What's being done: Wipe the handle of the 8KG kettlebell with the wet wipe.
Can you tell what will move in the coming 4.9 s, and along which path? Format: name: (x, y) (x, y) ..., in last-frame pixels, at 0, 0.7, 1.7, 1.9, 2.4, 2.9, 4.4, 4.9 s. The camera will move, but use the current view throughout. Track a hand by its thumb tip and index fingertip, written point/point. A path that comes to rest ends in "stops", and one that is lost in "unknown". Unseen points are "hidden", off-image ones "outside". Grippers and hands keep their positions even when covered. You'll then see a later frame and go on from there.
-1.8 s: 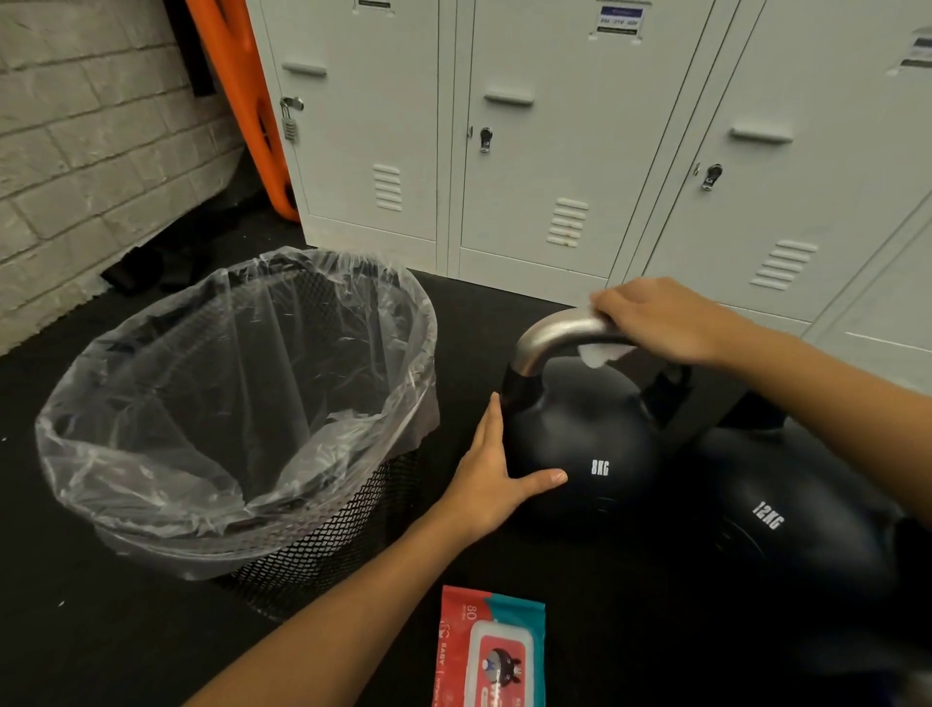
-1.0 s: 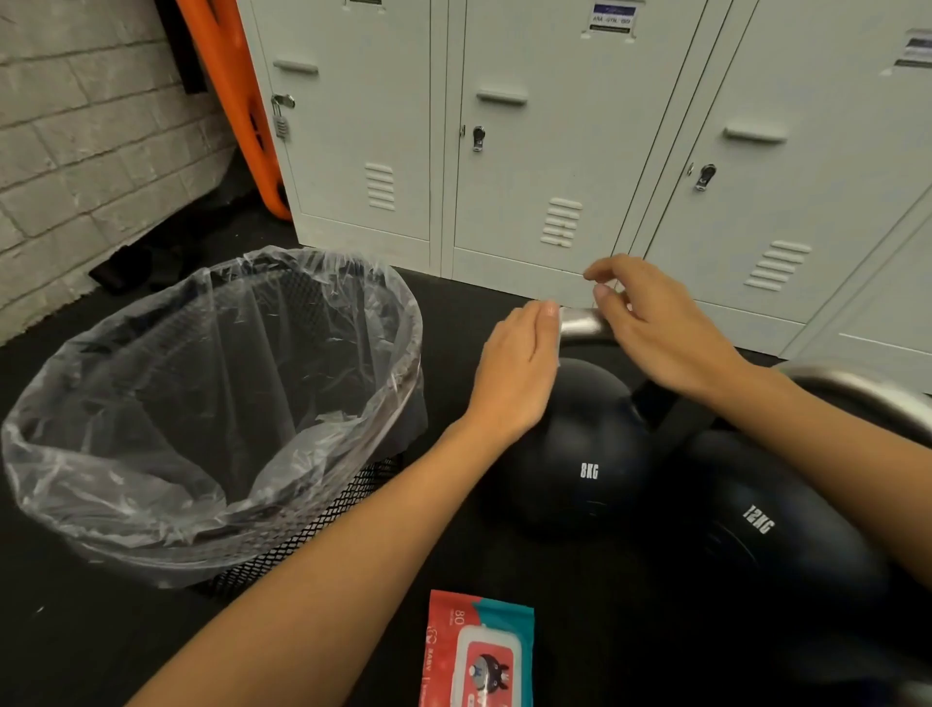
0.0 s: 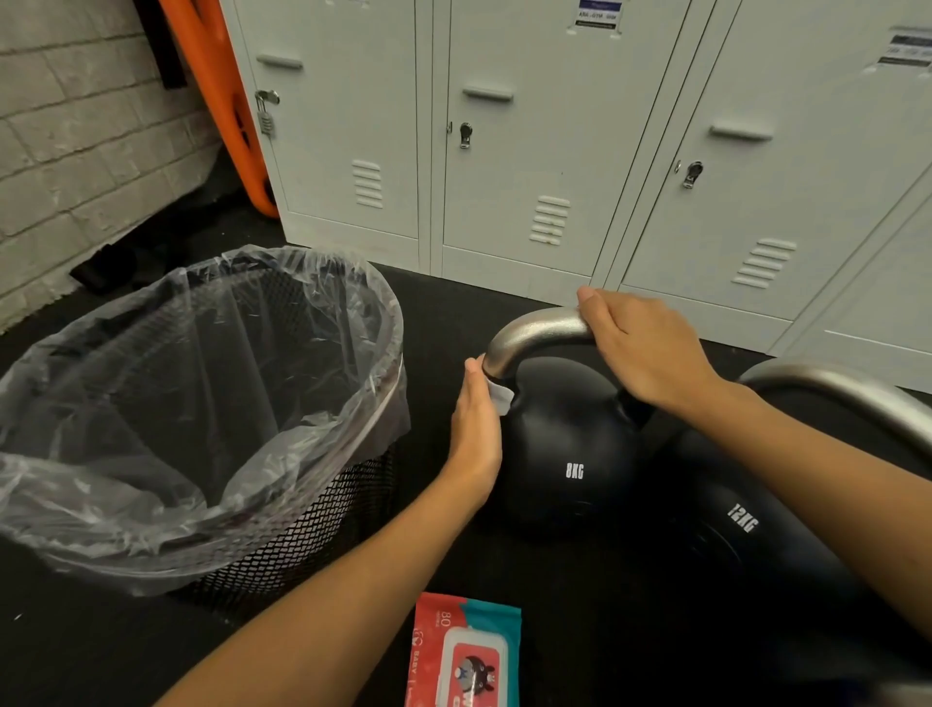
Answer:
white wet wipe: (498, 395) (522, 313) (493, 378) (490, 389) (499, 402) (564, 407) (643, 285) (640, 266)
left hand: (469, 360)/(499, 361) (505, 302)/(529, 311) (468, 345)/(498, 352) (467, 355)/(494, 357) (524, 407)/(468, 354) (579, 415)/(529, 353) (642, 322)/(614, 278) (608, 270)/(608, 254)
right hand: (585, 288)/(595, 335) (585, 288)/(595, 336) (585, 290)/(602, 338) (585, 290)/(600, 338) (587, 286)/(597, 333) (694, 225)/(643, 258) (672, 237)/(665, 244) (662, 263)/(688, 244)

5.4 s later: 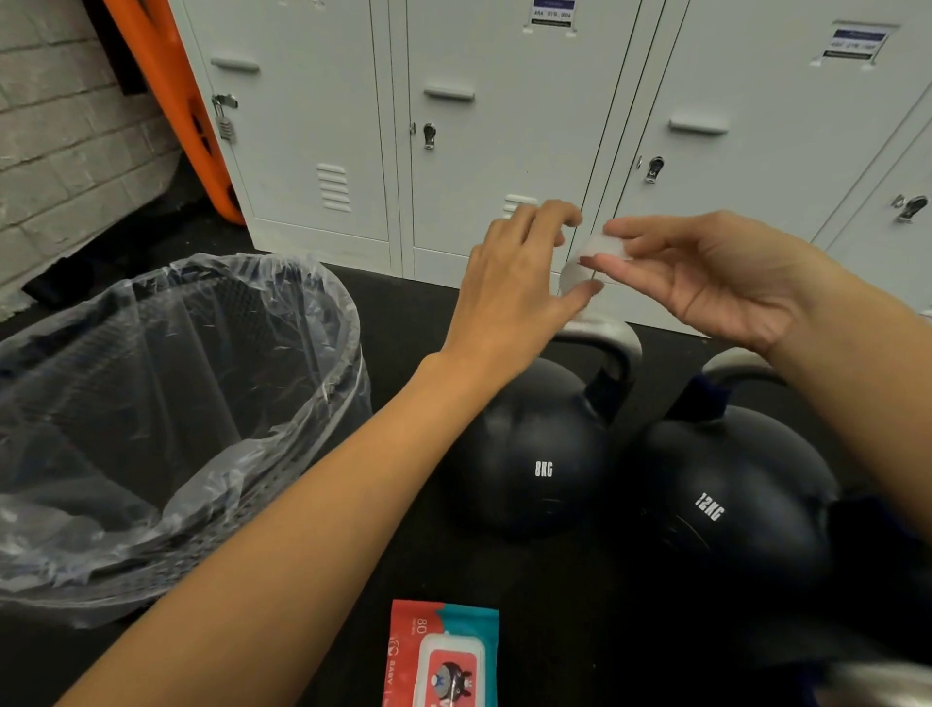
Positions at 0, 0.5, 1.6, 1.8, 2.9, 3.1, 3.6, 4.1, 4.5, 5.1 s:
white wet wipe: (587, 264) (585, 271) (613, 329) (536, 318) (611, 314) (610, 391) (565, 323) (560, 324) (614, 387) (457, 354)
left hand: (594, 280)/(576, 225) (565, 262)/(570, 231) (499, 382)/(465, 315) (497, 417)/(437, 347) (492, 418)/(449, 379) stops
right hand: (624, 253)/(599, 233) (609, 256)/(609, 268) (601, 303)/(586, 331) (544, 303)/(532, 318) (629, 310)/(602, 305) (644, 364)/(624, 363) (572, 340)/(576, 290) (565, 347)/(590, 288) (654, 342)/(628, 341) (470, 369)/(459, 345)

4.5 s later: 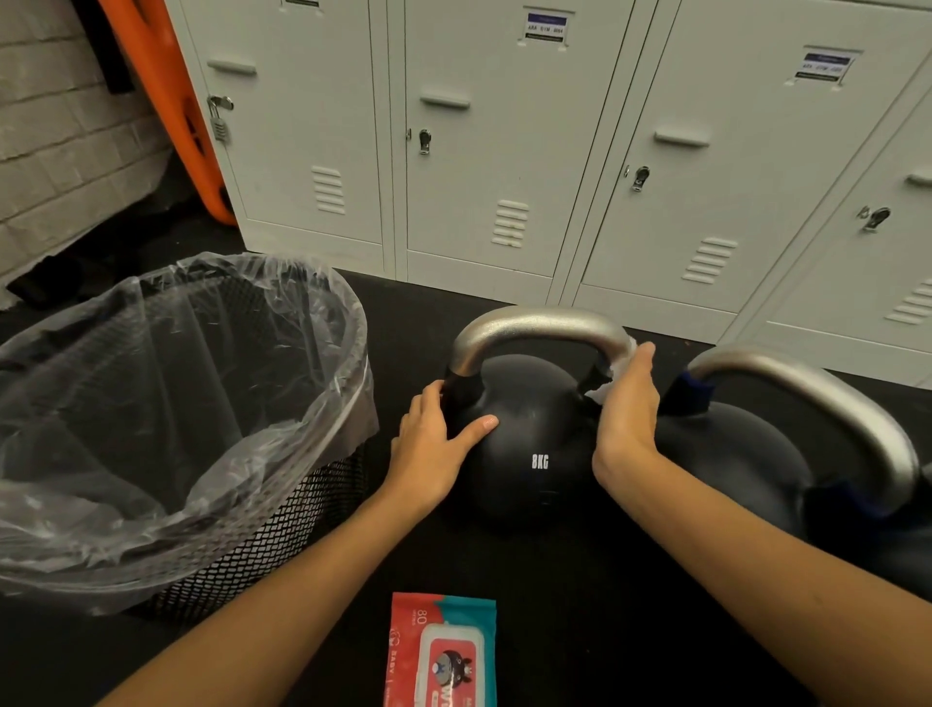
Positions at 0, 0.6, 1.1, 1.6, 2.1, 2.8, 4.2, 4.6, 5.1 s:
white wet wipe: (606, 383) (457, 352) (469, 343) (482, 333) (465, 364) (576, 353) (463, 328) (579, 358) (452, 361)
right hand: (644, 340)/(619, 341) (470, 367)/(459, 343) (475, 312)/(481, 323) (494, 334)/(471, 314) (486, 383)/(457, 369) (585, 294)/(599, 335) (460, 310)/(480, 335) (594, 302)/(601, 342) (453, 352)/(443, 350)

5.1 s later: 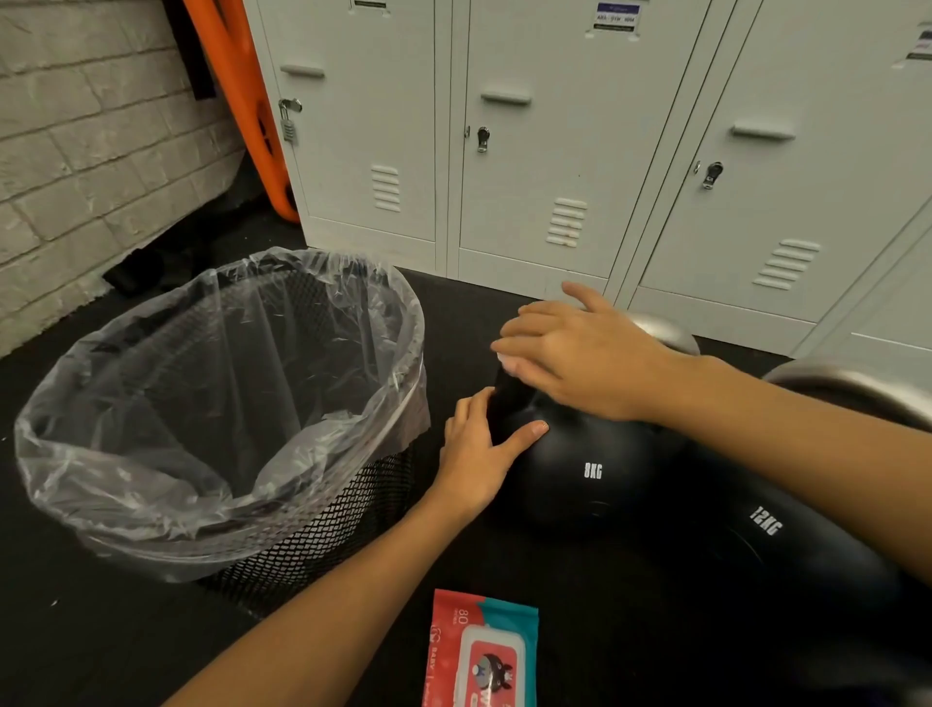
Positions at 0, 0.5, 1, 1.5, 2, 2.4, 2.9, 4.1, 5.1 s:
white wet wipe: (505, 361) (668, 329) (542, 330) (585, 342) (631, 354) (545, 329) (566, 307) (629, 313) (597, 315)
left hand: (543, 421)/(499, 384) (539, 422)/(499, 384) (540, 421)/(497, 384) (540, 421)/(501, 383) (588, 463)/(489, 390) (592, 506)/(544, 415) (619, 483)/(591, 396) (597, 490)/(588, 403) (597, 491)/(588, 405)
right hand: (508, 353)/(496, 350) (665, 305)/(639, 338) (509, 335)/(517, 336) (567, 355)/(568, 313) (641, 309)/(648, 349) (541, 330)/(531, 306) (569, 303)/(571, 322) (640, 312)/(617, 300) (596, 332)/(607, 283)

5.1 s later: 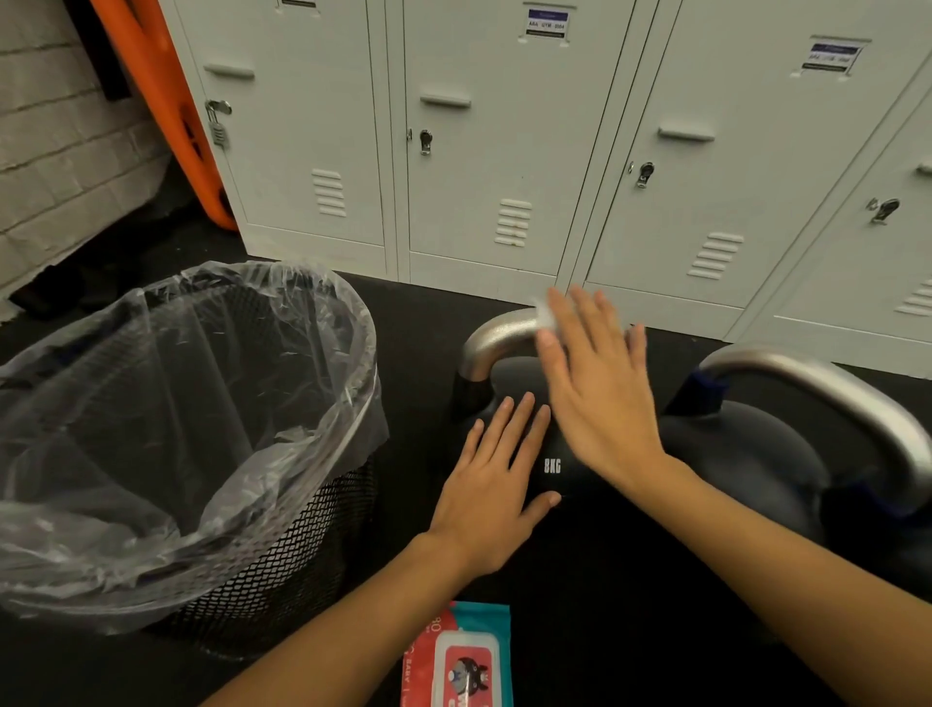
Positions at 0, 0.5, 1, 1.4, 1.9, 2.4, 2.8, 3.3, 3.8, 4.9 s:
white wet wipe: (546, 315) (574, 313) (592, 354) (593, 363) (614, 407) (624, 320) (584, 308) (611, 339) (630, 359) (625, 408)
right hand: (546, 332)/(554, 283) (573, 324)/(573, 289) (653, 311)/(615, 331) (633, 303)/(602, 330) (629, 395)/(604, 399) (636, 329)/(646, 309) (606, 313)/(604, 289) (621, 337)/(628, 314) (649, 332)/(621, 331) (664, 355)/(601, 388)

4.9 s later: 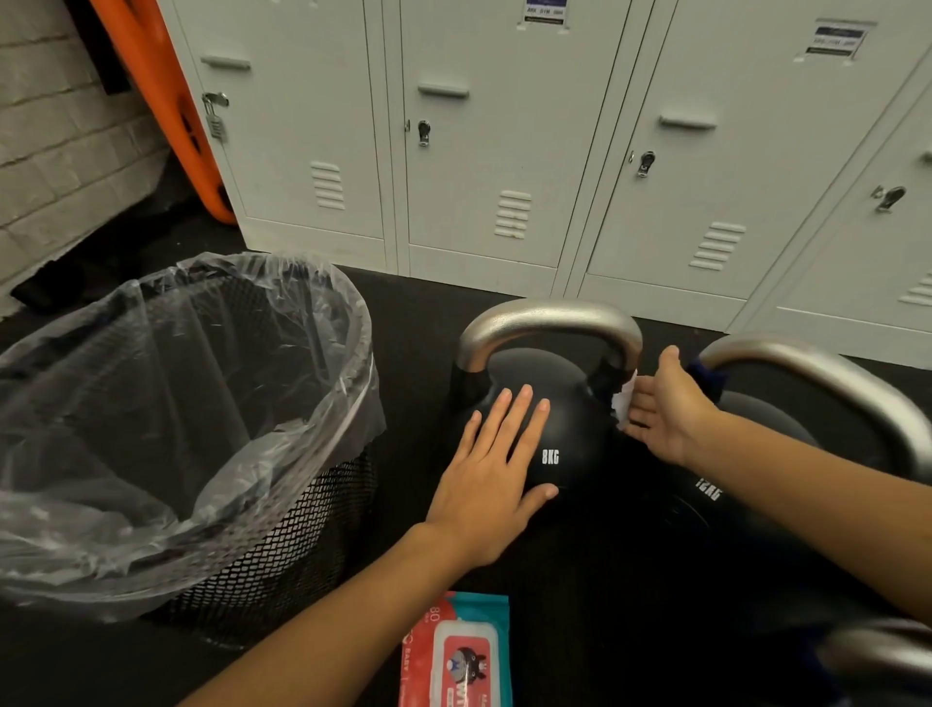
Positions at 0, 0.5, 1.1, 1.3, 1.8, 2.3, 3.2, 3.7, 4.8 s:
white wet wipe: (625, 399) (619, 400) (629, 379) (634, 324) (565, 321) (488, 317) (474, 345) (474, 347) (507, 336)
left hand: (555, 478)/(542, 395) (554, 479)/(542, 397) (553, 479)/(544, 395) (545, 476)/(547, 406) (463, 418)/(459, 390) (465, 349)/(449, 319) (466, 368)/(452, 321) (492, 362)/(461, 319) (478, 393)/(473, 344)
right hand: (663, 345)/(600, 379) (661, 347)/(595, 369) (635, 352)/(611, 349) (631, 318)/(615, 321) (551, 278)/(574, 324) (511, 314)/(499, 310) (592, 285)/(576, 284) (588, 287)/(577, 288) (500, 353)/(493, 331)

